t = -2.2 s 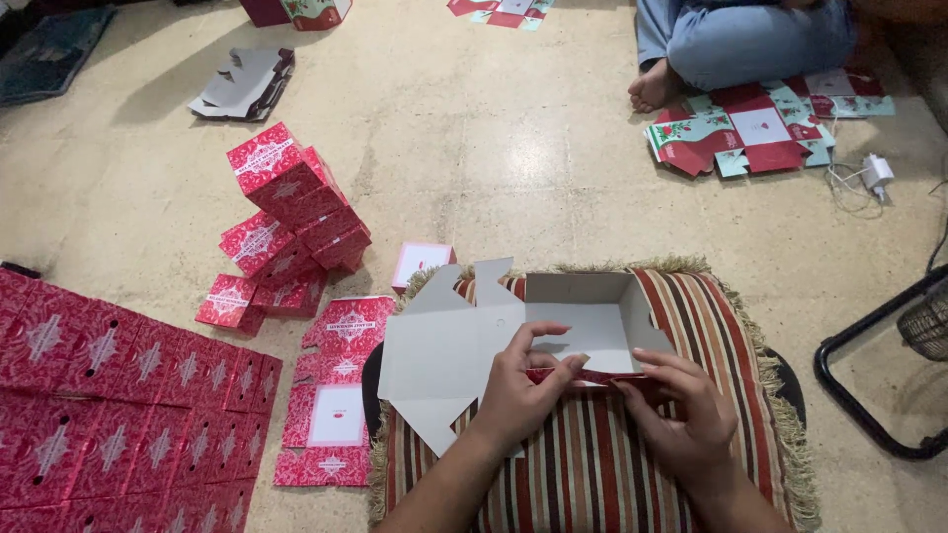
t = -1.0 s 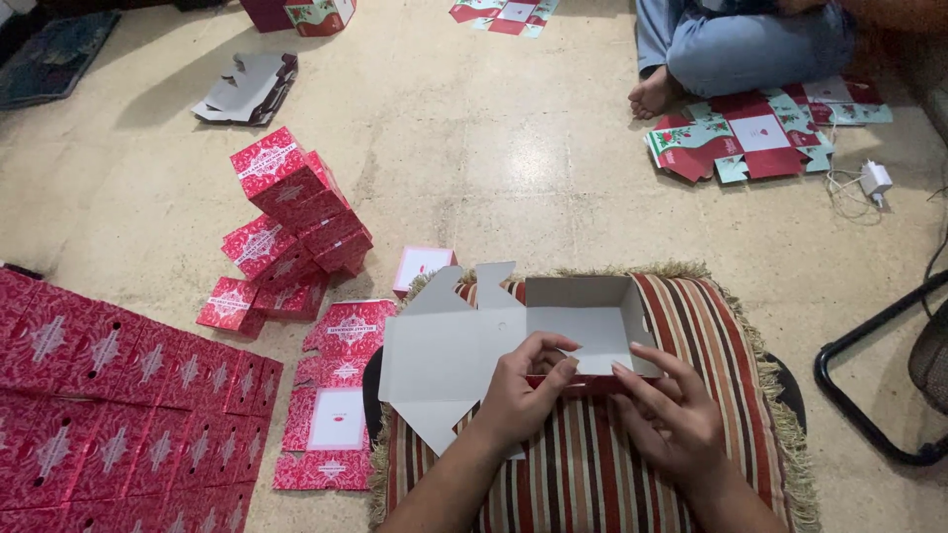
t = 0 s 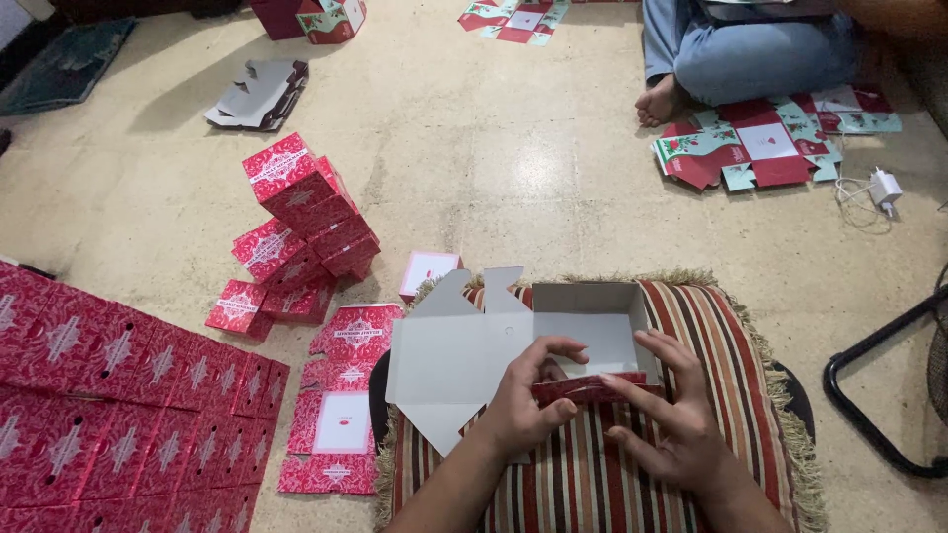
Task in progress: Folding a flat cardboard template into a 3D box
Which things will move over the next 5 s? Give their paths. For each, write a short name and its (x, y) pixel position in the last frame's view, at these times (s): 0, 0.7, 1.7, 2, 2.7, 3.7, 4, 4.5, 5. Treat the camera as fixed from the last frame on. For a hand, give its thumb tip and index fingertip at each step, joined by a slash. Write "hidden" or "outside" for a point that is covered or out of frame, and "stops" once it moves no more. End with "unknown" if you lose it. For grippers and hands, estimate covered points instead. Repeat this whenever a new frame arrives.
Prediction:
pink patterned cardboard box: (535, 341) (534, 342) (542, 341) (550, 335) (550, 326) (555, 345) (566, 316) (560, 336) (576, 360)
left hand: (573, 403)/(582, 351) (586, 404)/(586, 361) (498, 395)/(491, 376) (492, 389)/(496, 361) (583, 399)/(577, 361) (515, 365)/(493, 319) (524, 357)/(506, 299) (509, 332)/(503, 315) (528, 324)/(540, 306)
right hand: (612, 429)/(609, 380) (621, 413)/(622, 391) (634, 401)/(635, 387) (624, 397)/(625, 377) (599, 399)/(603, 383) (671, 408)/(655, 347) (661, 381)/(664, 339) (685, 417)/(670, 320) (710, 422)/(678, 377)

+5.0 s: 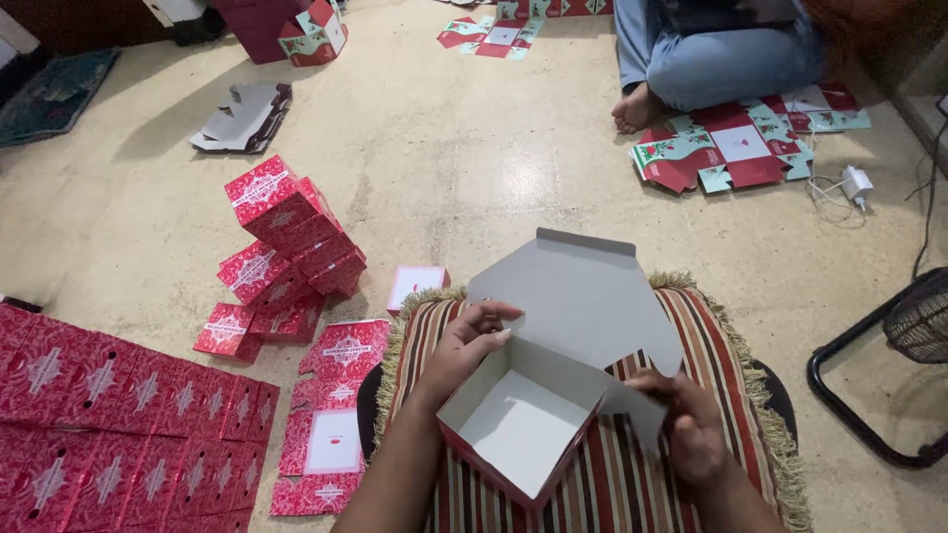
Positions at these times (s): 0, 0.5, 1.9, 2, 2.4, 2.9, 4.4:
pink patterned cardboard box: (554, 367) (576, 368) (609, 338) (609, 341) (593, 341) (592, 399) (595, 387)
left hand: (507, 334)/(518, 316) (545, 319)/(560, 308) (581, 414)/(571, 409) (582, 414)/(574, 409) (495, 394)/(497, 326) (480, 439)/(472, 345) (551, 476)/(536, 354)
right hand: (685, 422)/(653, 379) (591, 464)/(596, 422) (603, 412)/(602, 376) (598, 414)/(591, 379) (581, 450)/(589, 388) (685, 448)/(633, 409) (641, 381)/(635, 371)

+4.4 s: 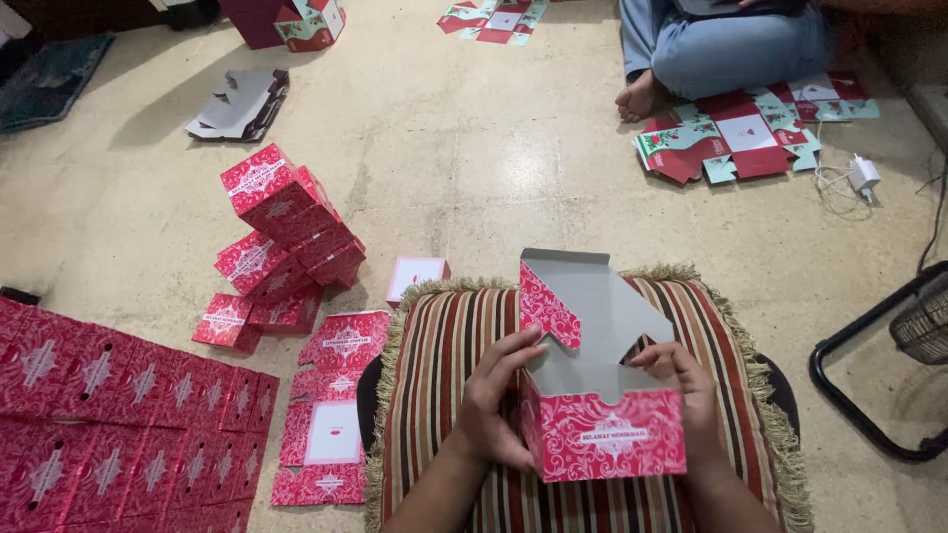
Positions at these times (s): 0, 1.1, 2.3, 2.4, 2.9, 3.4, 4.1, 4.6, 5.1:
pink patterned cardboard box: (598, 382) (581, 403) (562, 429) (558, 429) (555, 432) (553, 435) (553, 431) (553, 423) (551, 420)
left hand: (554, 474)/(539, 349) (474, 422)/(529, 358) (565, 415)/(564, 378) (567, 410)/(563, 379) (564, 415)/(560, 387) (565, 414)/(560, 393) (565, 406)/(560, 382) (565, 393)/(554, 381) (561, 384)/(546, 369)
right hand: (645, 376)/(639, 366) (731, 387)/(615, 361) (612, 374)/(609, 390) (610, 375)/(611, 394) (611, 372)/(616, 389) (615, 363)/(607, 380) (605, 372)/(610, 392) (592, 384)/(602, 401) (591, 398)/(596, 398)

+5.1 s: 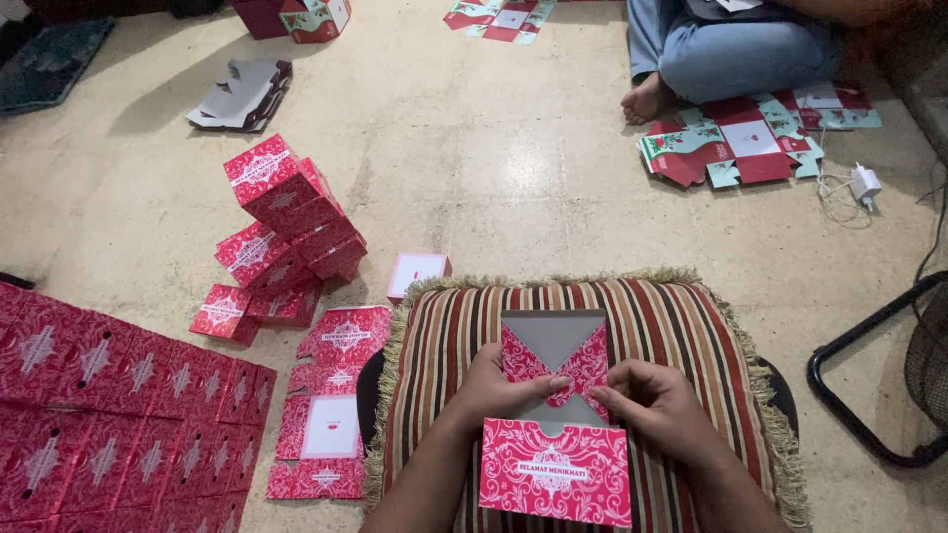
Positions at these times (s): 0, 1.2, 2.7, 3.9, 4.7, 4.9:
pink patterned cardboard box: (554, 420) (600, 430) (613, 449) (615, 436) (617, 424) (620, 425)
left hand: (565, 384)/(550, 369) (567, 372)/(543, 391) (547, 368)/(529, 385) (568, 398)/(536, 411) (570, 416)/(535, 416) (569, 423)/(542, 422)
right hand: (595, 400)/(599, 399) (589, 402)/(587, 391) (596, 416)/(593, 394) (602, 398)/(612, 392) (609, 389)/(613, 370) (612, 385)/(615, 369)

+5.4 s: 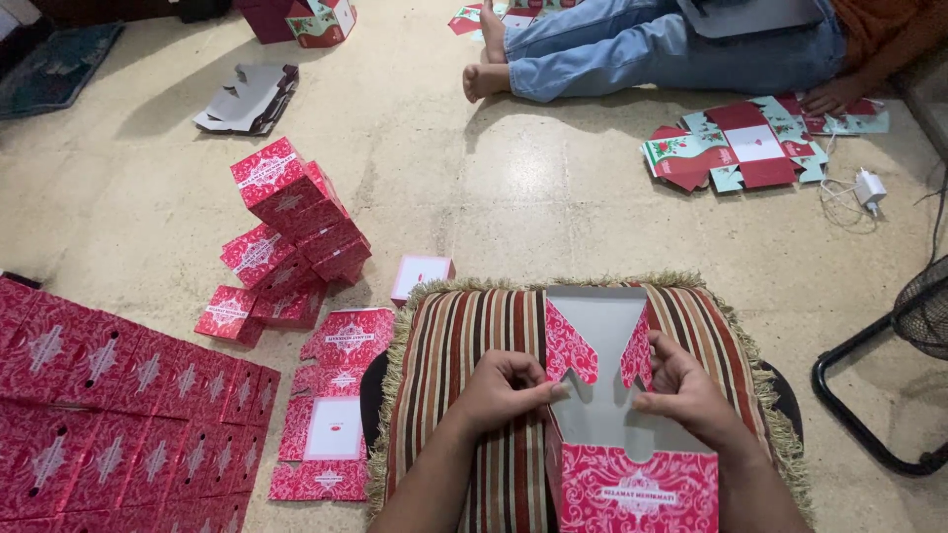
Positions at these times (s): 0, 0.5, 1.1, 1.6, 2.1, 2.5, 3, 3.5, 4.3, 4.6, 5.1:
pink patterned cardboard box: (616, 417) (610, 390) (608, 429) (608, 435) (608, 448) (608, 451) stops
left hand: (566, 390)/(543, 399) (539, 358)/(525, 355) (537, 359)/(524, 307) (556, 378)/(547, 325) (567, 391)/(574, 350) (564, 393)/(575, 359) (566, 391)/(581, 356) (568, 397)/(584, 361) (563, 393)/(574, 348) (566, 396)/(577, 362) (568, 399)/(577, 363)
right hand: (635, 401)/(638, 334) (640, 366)/(639, 321) (625, 405)/(622, 346) (629, 392)/(620, 356) (598, 418)/(621, 322) (600, 423)/(609, 359) (599, 423)/(603, 357) (599, 423)/(595, 360) (603, 413)/(602, 348) (603, 415)/(600, 355) (598, 416)/(599, 357)

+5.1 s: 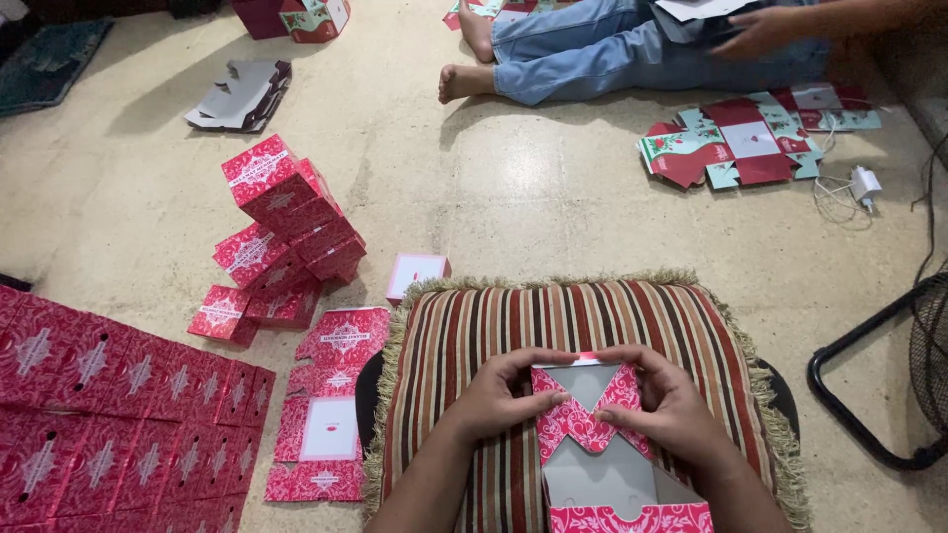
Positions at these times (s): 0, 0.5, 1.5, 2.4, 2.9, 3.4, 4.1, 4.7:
left hand: (565, 399)/(574, 363) (566, 406)/(575, 365) (566, 407)/(579, 364) (562, 397)/(572, 360) (544, 361)/(564, 348) stops
right hand: (595, 416)/(596, 356) (598, 421)/(596, 358) (599, 425)/(590, 357) (621, 414)/(599, 357) (624, 397)/(603, 351) stops

